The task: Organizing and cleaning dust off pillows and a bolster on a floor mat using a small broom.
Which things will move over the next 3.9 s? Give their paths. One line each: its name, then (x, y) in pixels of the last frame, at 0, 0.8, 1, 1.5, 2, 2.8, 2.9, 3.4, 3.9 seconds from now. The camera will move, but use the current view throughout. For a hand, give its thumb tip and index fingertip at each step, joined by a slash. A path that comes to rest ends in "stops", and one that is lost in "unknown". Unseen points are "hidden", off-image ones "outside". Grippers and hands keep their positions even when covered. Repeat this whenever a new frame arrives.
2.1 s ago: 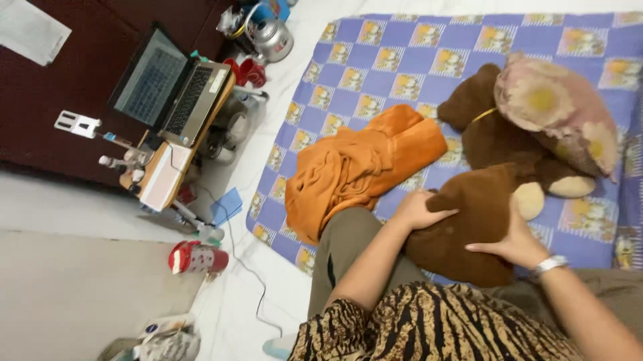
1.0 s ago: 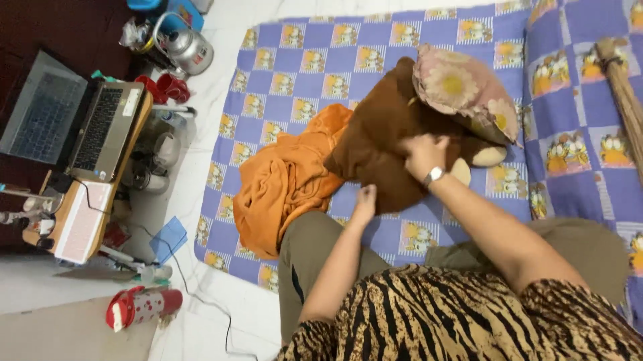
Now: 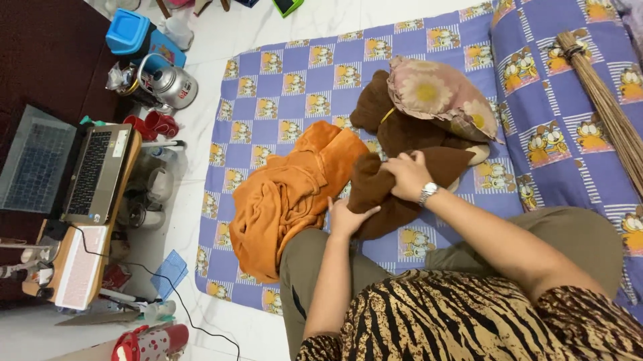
brown square cushion: (398, 193) (381, 210) (388, 192) (385, 180) (372, 138) (383, 194) (380, 202) (412, 188) (420, 199)
left hand: (379, 212)/(359, 199) (336, 203)/(328, 184) (299, 201)/(303, 189) (316, 195)/(330, 192) (289, 212)/(297, 199) (348, 196)/(333, 197) (340, 191)/(337, 193) (381, 220)/(370, 220) (373, 209)/(368, 195)
right hand: (390, 190)/(382, 167) (397, 208)/(393, 174) (405, 160)/(403, 126) (382, 166)/(361, 136) (396, 220)/(359, 185) (391, 210)/(407, 192) (385, 231)/(396, 215) (419, 182)/(434, 141) (444, 177)/(438, 152)

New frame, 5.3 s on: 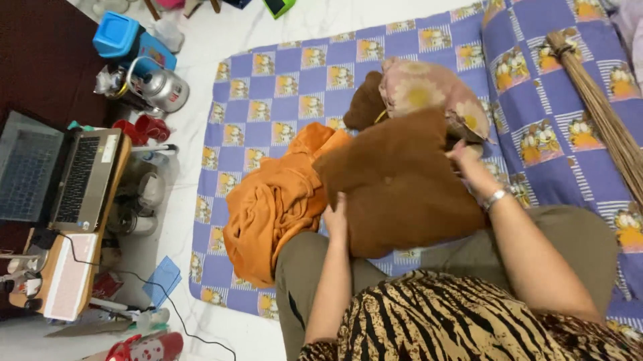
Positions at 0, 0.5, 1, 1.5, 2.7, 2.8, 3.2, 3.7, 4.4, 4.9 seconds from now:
brown square cushion: (397, 183) (391, 187) (397, 199) (383, 184) (394, 205) (389, 208) (401, 219) (399, 211) (400, 235) (418, 236)
left hand: (341, 195)/(339, 194) (377, 219)/(367, 208) (353, 208)/(353, 205) (301, 199)/(302, 183) (387, 233)/(376, 225) (388, 233)/(374, 221) (380, 220)/(356, 194) (332, 196)/(328, 193) (372, 221)/(376, 214) (400, 215)/(395, 216)
right hand: (446, 163)/(447, 167) (413, 217)/(424, 187) (429, 178)/(431, 176) (464, 184)/(449, 156) (399, 206)/(421, 162) (401, 207)/(408, 178) (406, 210)/(413, 195) (412, 189)/(433, 153) (385, 218)/(395, 217) (404, 167)/(411, 177)

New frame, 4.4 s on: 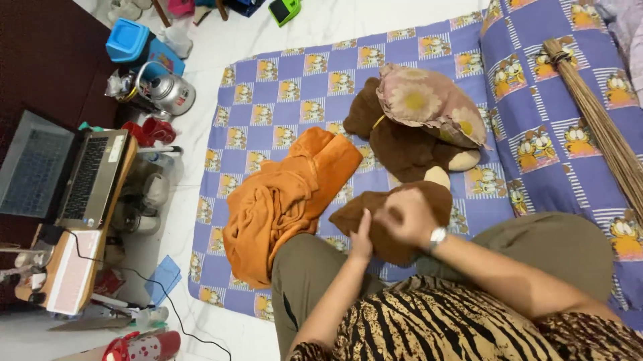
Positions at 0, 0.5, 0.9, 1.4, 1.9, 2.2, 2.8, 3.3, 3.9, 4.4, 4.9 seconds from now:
brown square cushion: (397, 223) (415, 223) (408, 223) (423, 170) (442, 136) (409, 202) (414, 197) (391, 174) (384, 183) (405, 215) (398, 193)
left hand: (369, 210)/(373, 204) (396, 204)/(392, 205) (355, 190)/(375, 187) (270, 186)/(277, 177) (314, 187)/(322, 178) (311, 200)/(318, 200) (393, 213)/(360, 186) (367, 205)/(319, 186) (365, 193)/(347, 173) (390, 213)/(381, 198) (369, 194)/(351, 177)
right hand: (380, 206)/(391, 205) (399, 155)/(406, 165) (397, 154)/(409, 163) (454, 133)/(460, 112) (377, 152)/(360, 120) (410, 174)/(409, 138) (423, 203)/(434, 160) (397, 180)/(410, 128) (366, 193)/(373, 183) (382, 196)/(391, 183) (404, 159)/(408, 139)

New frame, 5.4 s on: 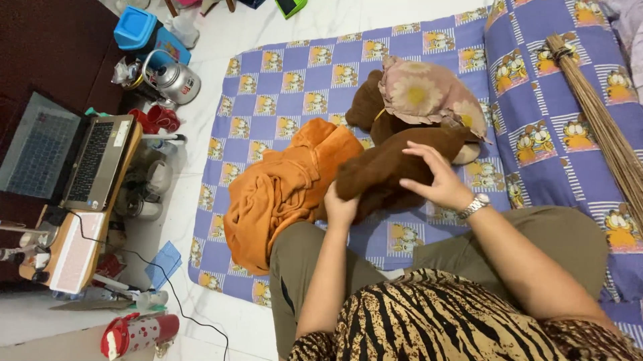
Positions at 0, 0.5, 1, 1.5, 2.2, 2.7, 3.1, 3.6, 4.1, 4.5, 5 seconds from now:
brown square cushion: (397, 170) (373, 182) (367, 163) (392, 181) (391, 196) (386, 189) (411, 183) (425, 167) (374, 196) (386, 214) (370, 205)
left hand: (365, 189)/(352, 171) (343, 174)/(316, 161) (343, 185)/(311, 180) (347, 186)/(322, 181) (356, 183)/(348, 175) (349, 187)/(341, 175) (354, 189)/(346, 170) (336, 191)/(323, 178) (331, 192)/(338, 199) (359, 221)/(358, 213) (315, 204)/(342, 190)
right hand: (406, 185)/(406, 152) (418, 184)/(418, 168) (399, 194)/(423, 156) (433, 169)/(447, 151) (401, 193)/(413, 169) (397, 194)/(412, 153) (439, 162)/(447, 127) (453, 166)/(468, 142) (375, 244)/(376, 202) (390, 257)/(391, 213) (379, 220)/(380, 194)

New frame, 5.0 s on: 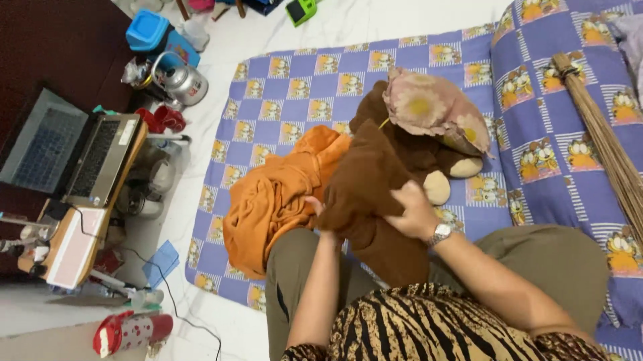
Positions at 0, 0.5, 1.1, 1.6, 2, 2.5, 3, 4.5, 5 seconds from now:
brown square cushion: (374, 201) (395, 211) (389, 216) (382, 166) (378, 165) (373, 188) (398, 213) (362, 201) (383, 170)
left hand: (319, 196)/(346, 185) (358, 201)/(365, 192) (360, 200)/(355, 190) (352, 202)/(343, 187) (372, 200)/(360, 186) (335, 196)/(354, 182) (377, 204)/(358, 182) (338, 189)/(356, 181) (314, 196)/(332, 180)
right hand: (382, 215)/(384, 190) (372, 200)/(381, 171) (396, 220)/(403, 180) (400, 189)/(410, 150) (389, 201)/(389, 180) (383, 204)/(394, 170) (374, 190)/(380, 153) (364, 243)/(363, 188) (381, 200)/(387, 173)

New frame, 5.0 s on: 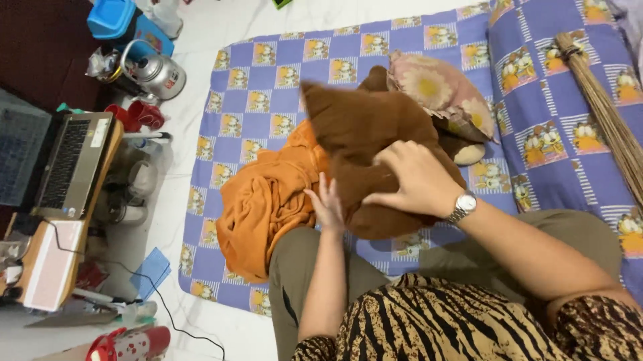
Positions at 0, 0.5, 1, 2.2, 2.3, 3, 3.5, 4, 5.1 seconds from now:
brown square cushion: (380, 155) (377, 178) (381, 174) (382, 172) (399, 179) (409, 186) (380, 199) (384, 156) (413, 184)
left hand: (309, 187)/(326, 168) (348, 175)/(320, 177) (363, 179)/(321, 178) (322, 156)/(339, 143) (340, 158)/(357, 147) (289, 144)/(277, 139) (357, 194)/(333, 182) (354, 163)/(330, 142) (337, 149)/(348, 170)
right hand: (381, 190)/(385, 161) (384, 194)/(386, 165) (396, 208)/(409, 159) (395, 183)/(406, 169) (402, 176)/(409, 164) (405, 186)/(403, 177) (384, 184)/(411, 145) (414, 152)/(412, 118) (451, 137)/(453, 139)

